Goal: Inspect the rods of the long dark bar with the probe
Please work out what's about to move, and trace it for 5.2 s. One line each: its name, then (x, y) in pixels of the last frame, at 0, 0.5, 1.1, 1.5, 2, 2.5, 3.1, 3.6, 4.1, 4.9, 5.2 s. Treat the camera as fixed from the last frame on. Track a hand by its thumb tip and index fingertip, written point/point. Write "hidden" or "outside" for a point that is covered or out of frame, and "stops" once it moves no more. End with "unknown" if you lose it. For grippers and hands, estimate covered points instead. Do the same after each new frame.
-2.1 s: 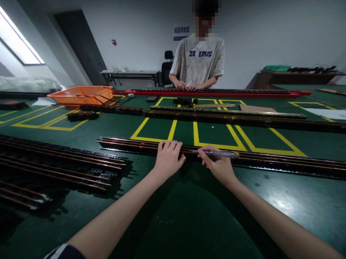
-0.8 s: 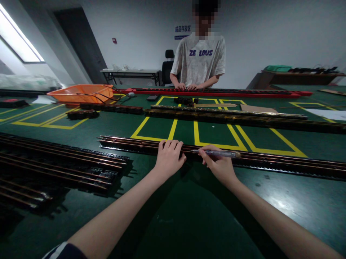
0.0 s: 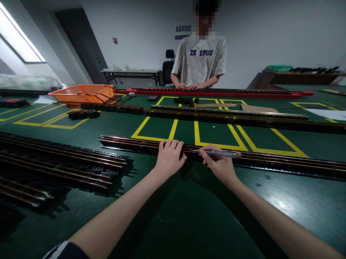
clear pen-shaped probe: (221, 153) (221, 153) (221, 153) (222, 153) (222, 153) (224, 152) (225, 152) (229, 152) (228, 151) stops
right hand: (200, 151)/(199, 154) (200, 151)/(199, 154) (200, 151)/(199, 154) (201, 151)/(199, 154) (201, 152)/(199, 153) (202, 151)/(201, 153) (203, 151)/(202, 153) (206, 148)/(206, 153) (204, 150)/(204, 153) stops

